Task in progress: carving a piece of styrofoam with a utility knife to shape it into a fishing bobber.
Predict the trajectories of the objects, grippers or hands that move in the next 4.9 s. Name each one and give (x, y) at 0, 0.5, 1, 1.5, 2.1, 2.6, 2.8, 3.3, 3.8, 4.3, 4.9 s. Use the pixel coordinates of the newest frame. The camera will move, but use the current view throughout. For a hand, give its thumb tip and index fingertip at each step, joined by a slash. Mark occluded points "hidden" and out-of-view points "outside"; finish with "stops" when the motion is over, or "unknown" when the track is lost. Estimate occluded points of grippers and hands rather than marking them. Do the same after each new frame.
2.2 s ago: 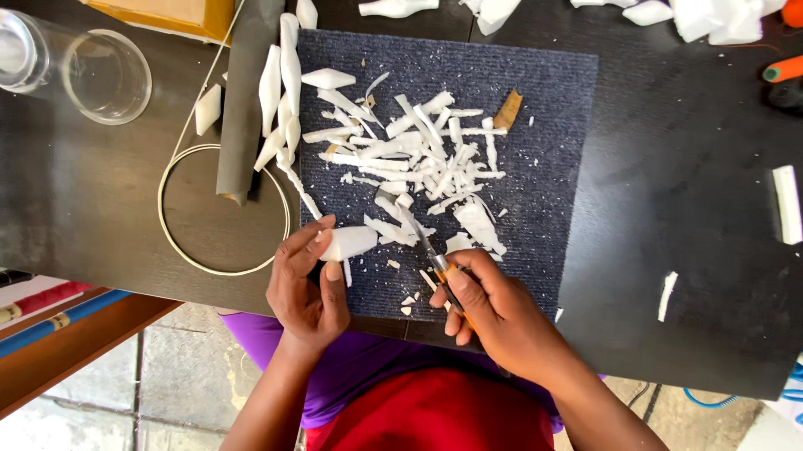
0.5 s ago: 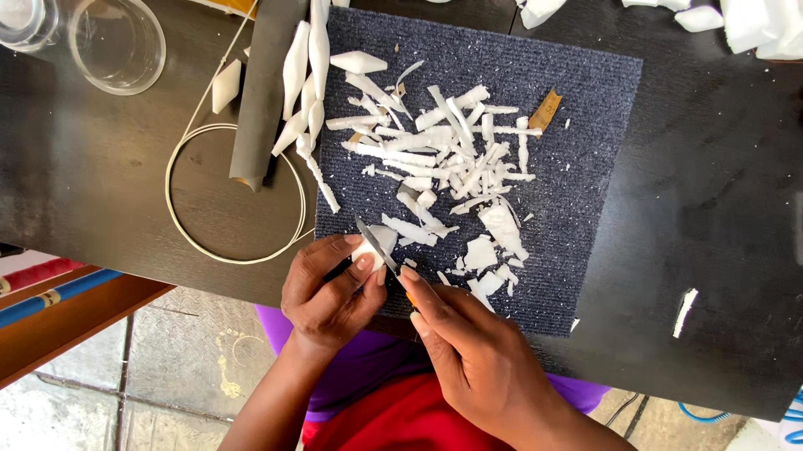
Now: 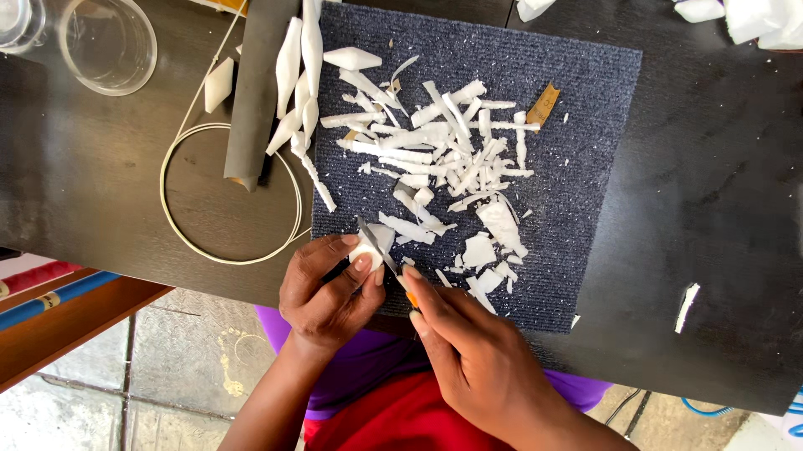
orange and black utility knife: (413, 298) (424, 310) (423, 309) (413, 286) (413, 274) (412, 270) (426, 289) (422, 285) (426, 288) (448, 304) (467, 301)
right hand: (420, 324)/(404, 272) (430, 339)/(417, 287) (429, 335)/(416, 282) (418, 313)/(406, 257) (419, 302)/(407, 249) (417, 294)/(406, 241) (432, 315)/(419, 258) (426, 307)/(416, 253) (428, 311)/(420, 257) (453, 328)/(440, 278) (475, 325)/(460, 276)

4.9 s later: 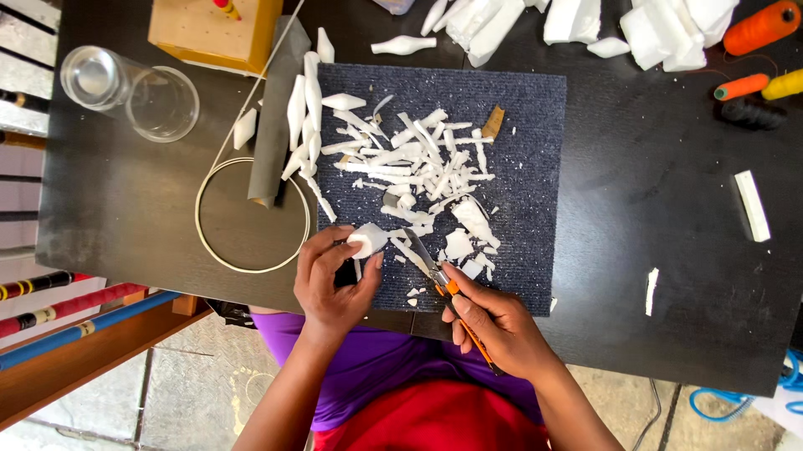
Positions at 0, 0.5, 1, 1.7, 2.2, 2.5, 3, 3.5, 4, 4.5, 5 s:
white styrofoam block: (366, 241) (369, 245) (376, 248) (378, 247) (382, 246) (382, 247) (382, 246) (379, 249) stops
orange and black utility knife: (452, 287) (450, 290) (448, 293) (426, 306) (428, 308) (415, 295) (421, 297) (420, 293) (422, 298) (422, 296) (420, 289)
left hand: (374, 253)/(353, 247) (365, 260)/(354, 248) (377, 261)/(364, 251) (370, 256)/(372, 249) (374, 257)/(374, 255) (376, 258)/(376, 257) (374, 258)/(374, 257) (365, 256)/(373, 256) (368, 254)/(369, 253) stops
right hand: (460, 306)/(444, 267) (455, 310)/(442, 270) (453, 312)/(439, 273) (433, 325)/(418, 281) (435, 329)/(420, 283) (421, 313)/(408, 270) (430, 316)/(414, 271) (427, 312)/(414, 268) (427, 317)/(414, 272) (428, 313)/(415, 271) (428, 307)/(413, 266)

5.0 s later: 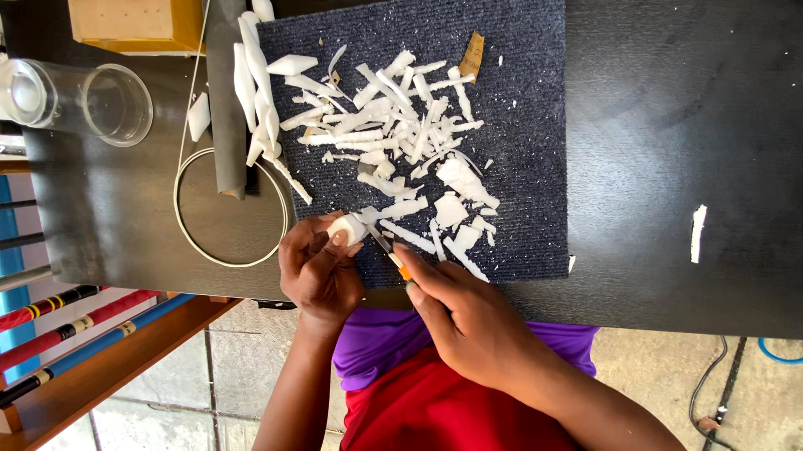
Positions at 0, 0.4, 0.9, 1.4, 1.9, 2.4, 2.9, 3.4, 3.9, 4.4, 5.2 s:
orange and black utility knife: (405, 272) (396, 255) (397, 250) (402, 254) (441, 247) (440, 248) (414, 298) (409, 309) (401, 298) (408, 301) (411, 294)
left hand: (347, 238)/(343, 236) (352, 236)/(342, 234) (348, 238)/(342, 237) (349, 241)/(341, 238) (353, 241)/(333, 231) (358, 247)/(340, 234) (360, 261)/(345, 256) (363, 264)/(345, 257) (367, 260)/(350, 259) (357, 257)/(348, 257) (360, 260)/(353, 260)
right hand: (415, 292)/(396, 247) (409, 271)/(386, 230) (407, 271)/(391, 228) (410, 273)/(394, 229) (452, 271)/(433, 227) (453, 266)/(438, 214) (426, 322)/(405, 270) (422, 332)/(399, 284) (411, 320)/(390, 271) (421, 324)/(398, 274) (423, 313)/(400, 267)

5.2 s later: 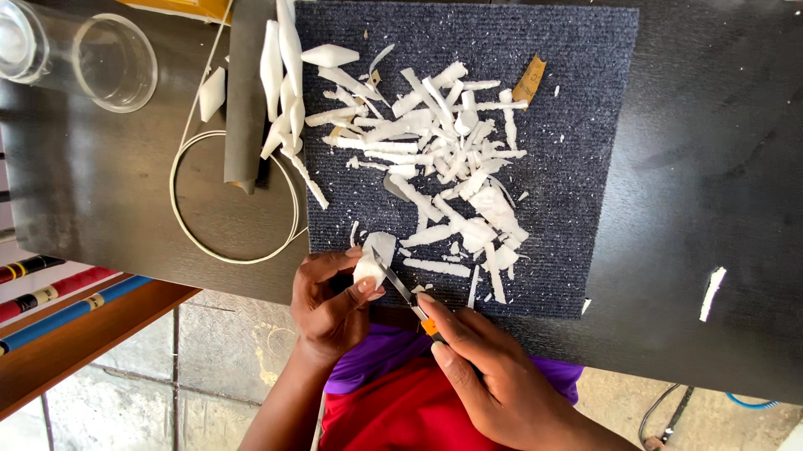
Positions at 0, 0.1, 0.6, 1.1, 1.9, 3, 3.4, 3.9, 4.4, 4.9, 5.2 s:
orange and black utility knife: (429, 327) (425, 318) (428, 316) (412, 292) (426, 304) (425, 290) (429, 290) (442, 298) (451, 292) (462, 284) (457, 291)
left hand: (374, 279)/(369, 281) (374, 279)/(370, 281) (374, 277)/(364, 280) (374, 275)/(365, 279) (374, 275)/(366, 278) (365, 272)/(358, 274) (363, 279)/(357, 273) (356, 293)/(353, 276) (375, 279)/(363, 271) (378, 286)/(355, 276) (380, 280)/(364, 270)
right hand: (440, 349)/(419, 296) (436, 341)/(415, 288) (439, 341)/(419, 287) (422, 316)/(403, 263) (435, 327)/(418, 273) (433, 314)/(421, 260) (437, 313)/(425, 262) (450, 323)/(436, 267) (457, 317)/(444, 260) (472, 310)/(457, 255) (474, 316)/(453, 263)

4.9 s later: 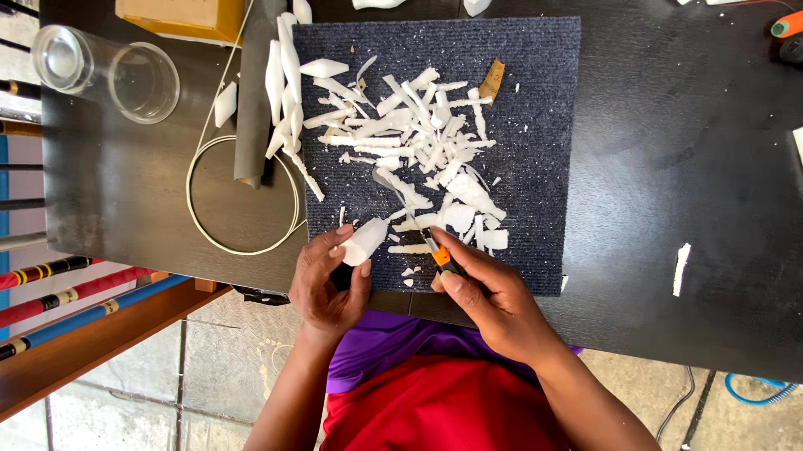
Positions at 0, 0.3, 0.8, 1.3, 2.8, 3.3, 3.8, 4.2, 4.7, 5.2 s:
orange and black utility knife: (442, 257) (437, 262) (419, 289) (407, 301) (407, 304) (400, 299) (409, 286) (409, 304) (405, 306) (394, 293)
right hand: (451, 279)/(436, 232) (452, 284)/(433, 238) (429, 310)/(412, 263) (417, 325)/(400, 274) (416, 326)/(399, 276) (409, 322)/(394, 270) (416, 307)/(400, 260) (418, 324)/(400, 277) (415, 325)/(395, 277) (403, 315)/(385, 267)

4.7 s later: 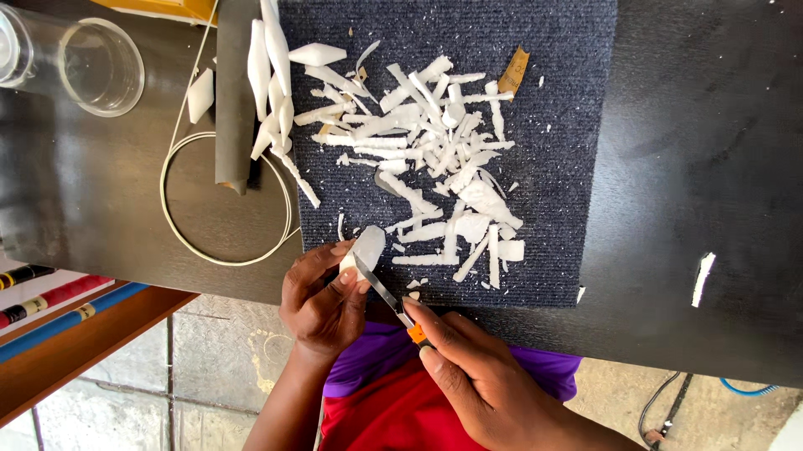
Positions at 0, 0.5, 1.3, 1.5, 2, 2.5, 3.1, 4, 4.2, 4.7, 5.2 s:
orange and black utility knife: (417, 333) (404, 319) (399, 301) (409, 317) (405, 301) (398, 286) (401, 274) (422, 300) (405, 269) (445, 306) (425, 330)
right hand: (428, 356)/(404, 300) (414, 344)/(393, 288) (410, 324)/(389, 269) (420, 339)/(398, 284) (414, 324)/(393, 272) (408, 306)/(389, 257) (410, 295)/(391, 247) (429, 316)/(411, 271) (414, 294)/(400, 247) (454, 324)/(434, 278) (437, 356)/(415, 300)

